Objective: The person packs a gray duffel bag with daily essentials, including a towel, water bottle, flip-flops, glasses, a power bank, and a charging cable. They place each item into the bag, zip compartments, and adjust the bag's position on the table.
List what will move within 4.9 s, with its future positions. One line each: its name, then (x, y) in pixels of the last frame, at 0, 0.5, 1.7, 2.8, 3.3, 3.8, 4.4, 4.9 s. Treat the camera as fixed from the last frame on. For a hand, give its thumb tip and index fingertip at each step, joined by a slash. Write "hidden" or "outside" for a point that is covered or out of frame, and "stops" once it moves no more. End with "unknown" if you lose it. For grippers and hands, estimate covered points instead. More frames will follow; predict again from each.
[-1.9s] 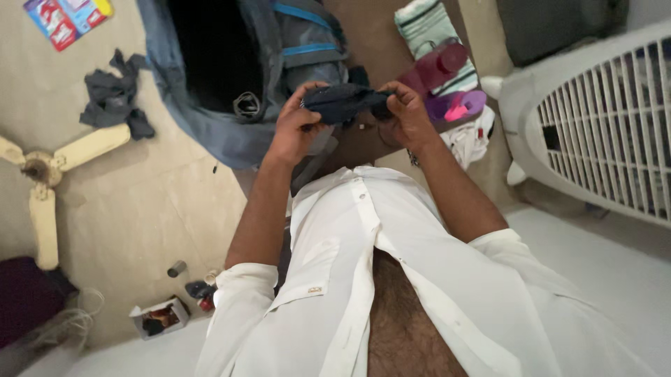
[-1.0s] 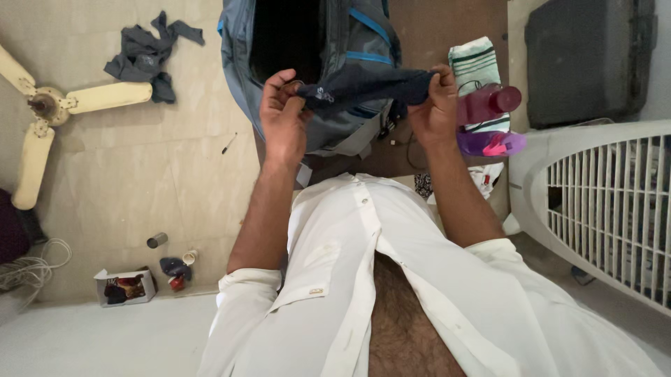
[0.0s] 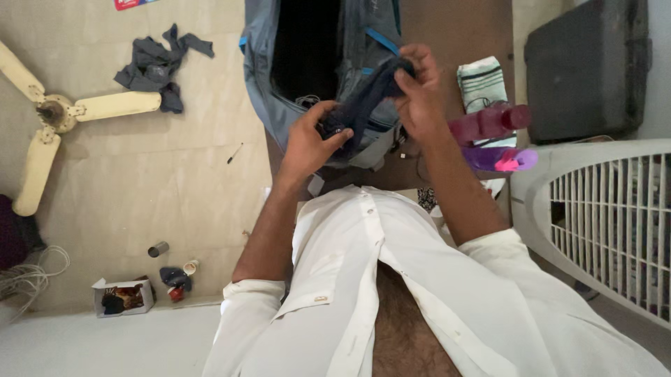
dark navy sock: (367, 96) (314, 85) hidden hidden hidden hidden hidden hidden
dark navy sock: hidden hidden hidden (411, 114) (418, 102) (415, 107) (392, 124) (392, 124)
left hand: (348, 135)/(336, 108) (308, 93)/(303, 59) (322, 82)/(314, 60) (405, 135)/(402, 101) (379, 108)/(381, 106) (376, 111)/(378, 97) (380, 114)/(383, 124) (370, 113)/(379, 95)
right hand: (394, 76)/(402, 59) (321, 56)/(320, 60) (319, 60)/(315, 58) (427, 120)/(434, 113) (448, 102)/(453, 101) (454, 98)/(457, 99) (408, 126)/(416, 118) (403, 142)/(414, 124)

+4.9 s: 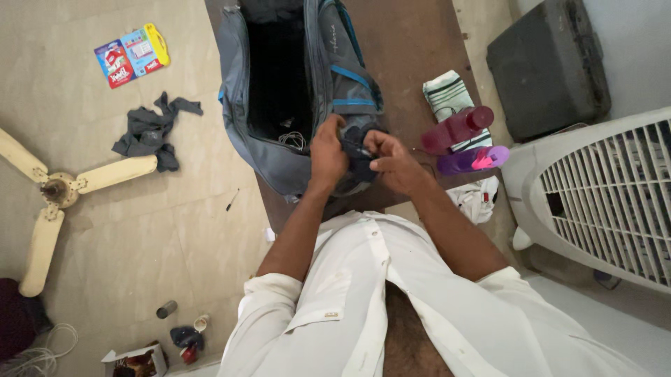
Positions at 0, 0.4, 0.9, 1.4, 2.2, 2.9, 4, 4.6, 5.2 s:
dark navy sock: (359, 150) (360, 145) (365, 144) (352, 131) (301, 81) (278, 64) hidden hidden hidden
left hand: (336, 143)/(340, 125) (358, 148)/(355, 129) (359, 151)/(355, 119) (342, 123)/(342, 97) (299, 132)/(272, 104) (296, 119)/(278, 112) (396, 186)/(398, 166) (379, 189)/(377, 179) (412, 172)/(410, 176)
right hand: (371, 166)/(378, 147) (384, 126)/(387, 108) (371, 113)/(372, 115) (375, 106)/(381, 112) (323, 53)/(324, 42) (277, 71)/(277, 50) (407, 190)/(410, 181) (401, 204)/(410, 187) (405, 201)/(411, 183)

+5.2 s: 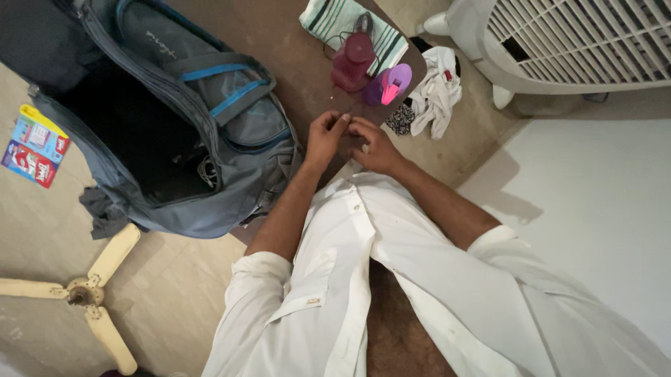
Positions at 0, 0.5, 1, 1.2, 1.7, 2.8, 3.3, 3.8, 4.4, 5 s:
gray wired computer mouse: (364, 24) (364, 24) (364, 24) (364, 24) (364, 24) (339, 8) (332, 12) (319, 34) (307, 70) (317, 51)
left hand: (346, 117)/(347, 122) (373, 94)/(371, 85) (322, 19)/(321, 17) (272, 30)/(271, 33) (234, 104)/(242, 97) (241, 122)/(250, 113) (273, 117)/(261, 111) (207, 127)/(223, 130) (220, 116)/(232, 117) (243, 111)/(218, 103)
right hand: (353, 152)/(348, 133) (373, 101)/(380, 72) (332, 16)/outside (278, 31)/(264, 7) (264, 91)/(248, 69) (254, 123)/(257, 124) (253, 120)/(244, 129) (281, 83)/(268, 65) (309, 79)/(290, 52) (302, 61)/(303, 28)

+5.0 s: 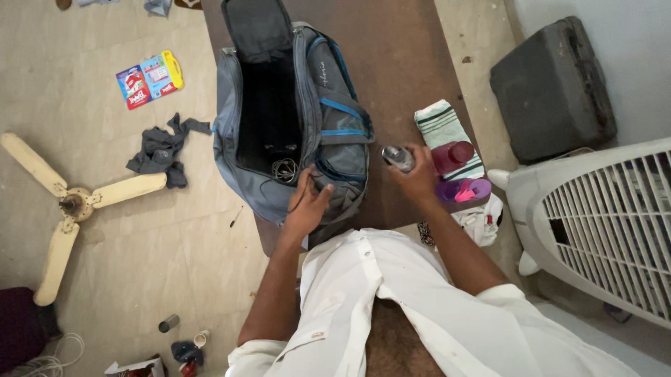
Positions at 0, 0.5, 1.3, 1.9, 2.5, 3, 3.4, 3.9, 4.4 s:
gray wired computer mouse: (397, 157) (377, 191) (323, 205) (332, 170) (346, 178) (351, 187) (341, 183) (326, 176) (330, 171)
left hand: (333, 185)/(316, 167) (359, 202)/(353, 180) (322, 207)/(313, 190) (341, 180)/(326, 163) (356, 193)/(343, 175) (357, 204)/(347, 182) (350, 198)/(337, 179) (334, 183)/(320, 171) (341, 182)/(327, 171)
right hand: (392, 169)/(406, 149) (385, 207)/(376, 175) (369, 195)/(365, 194) (358, 211)/(360, 207) (356, 209)/(354, 203) (363, 187)/(361, 180) (377, 187)/(379, 193) (359, 211)/(365, 212) (348, 194)/(353, 204)

